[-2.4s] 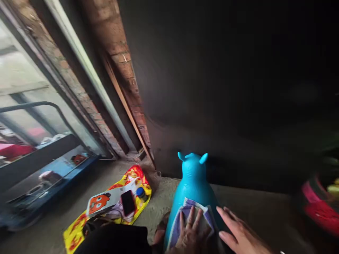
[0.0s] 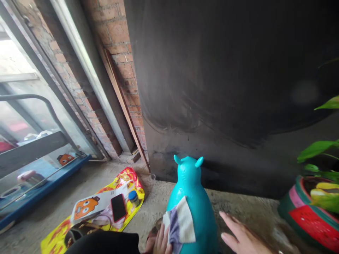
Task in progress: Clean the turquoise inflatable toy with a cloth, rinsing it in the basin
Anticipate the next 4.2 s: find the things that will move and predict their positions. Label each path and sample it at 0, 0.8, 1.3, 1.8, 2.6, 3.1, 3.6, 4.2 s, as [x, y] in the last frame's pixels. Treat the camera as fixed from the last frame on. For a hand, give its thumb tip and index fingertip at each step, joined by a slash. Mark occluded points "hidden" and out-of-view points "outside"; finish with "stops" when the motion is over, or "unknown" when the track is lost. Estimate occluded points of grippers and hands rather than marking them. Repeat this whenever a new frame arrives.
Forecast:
purple and white striped cloth: hidden [187, 227] [190, 209] [235, 196] outside hidden hidden hidden
right hand: [226, 234]/[221, 213] [217, 232]/[214, 212] [217, 233]/[216, 206] [236, 215]/[238, 191] unknown

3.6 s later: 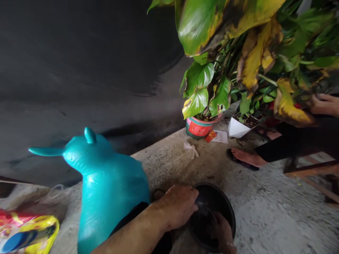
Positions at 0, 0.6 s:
right hand: [212, 217]/[211, 213] [218, 220]/[219, 211]

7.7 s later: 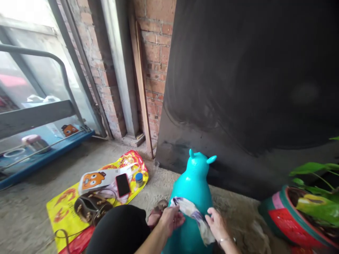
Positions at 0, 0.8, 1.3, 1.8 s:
purple and white striped cloth: [192, 213] [188, 207] [193, 221] [204, 219]
right hand: [208, 214]/[207, 213] [203, 209]/[199, 209] [211, 222]/[200, 213] [232, 207]/[227, 212]

